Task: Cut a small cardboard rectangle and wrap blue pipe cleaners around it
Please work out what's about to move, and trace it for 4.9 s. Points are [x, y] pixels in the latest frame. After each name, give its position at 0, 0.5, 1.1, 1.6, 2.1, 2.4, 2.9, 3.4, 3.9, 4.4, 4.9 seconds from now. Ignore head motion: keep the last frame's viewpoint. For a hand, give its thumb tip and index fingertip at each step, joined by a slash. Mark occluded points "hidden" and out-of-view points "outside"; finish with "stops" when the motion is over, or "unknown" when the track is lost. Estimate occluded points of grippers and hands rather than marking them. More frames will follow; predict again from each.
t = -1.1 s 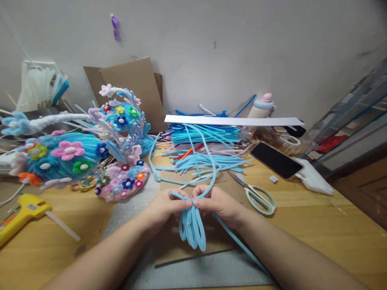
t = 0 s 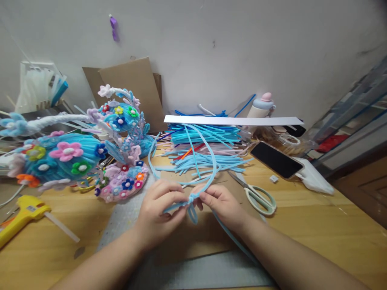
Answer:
looped light blue pipe cleaner bundle: [190, 205] [191, 210] [192, 220] [191, 216] [189, 215] [188, 215] [188, 214] [187, 215] [193, 198] stops
left hand: [185, 204]/[190, 202] [194, 200]/[190, 197] [194, 204]/[197, 206] [197, 205]/[191, 205] [194, 202]/[189, 201] [193, 201]/[189, 200] [193, 201]/[189, 200] [193, 200]/[189, 199] [189, 192]/[189, 199] [187, 191]/[186, 185] [191, 201]/[190, 191]
right hand: [199, 194]/[195, 205] [195, 191]/[195, 200] [193, 197]/[193, 198] [191, 201]/[195, 198] [192, 200]/[192, 197] [191, 201]/[193, 201] [189, 202]/[193, 201] [189, 201]/[192, 202] [200, 188]/[198, 185] stops

